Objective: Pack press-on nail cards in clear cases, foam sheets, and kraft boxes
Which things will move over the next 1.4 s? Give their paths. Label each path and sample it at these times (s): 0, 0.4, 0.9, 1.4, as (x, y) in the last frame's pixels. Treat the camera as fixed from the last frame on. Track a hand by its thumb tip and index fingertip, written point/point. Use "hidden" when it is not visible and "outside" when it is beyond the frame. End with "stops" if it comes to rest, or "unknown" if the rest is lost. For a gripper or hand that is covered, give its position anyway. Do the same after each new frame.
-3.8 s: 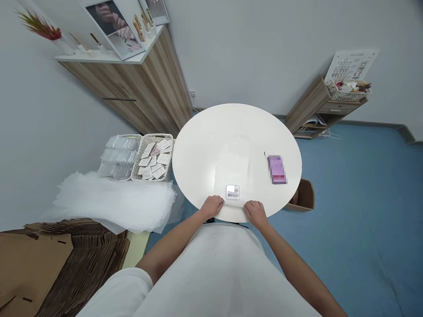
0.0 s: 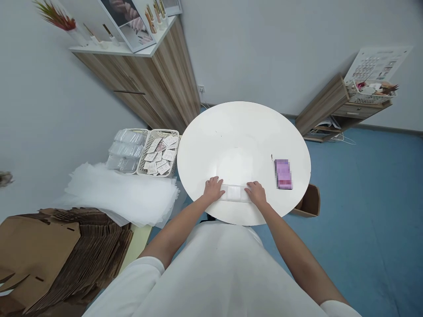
clear case with press-on nails: (234, 192) (233, 194) (233, 202) (235, 201)
left hand: (224, 191)/(223, 183) (230, 204)/(233, 191) (228, 210)/(233, 198) (232, 203)/(232, 200)
right hand: (247, 188)/(247, 184) (237, 203)/(234, 195) (239, 211)/(236, 201) (240, 204)/(240, 201)

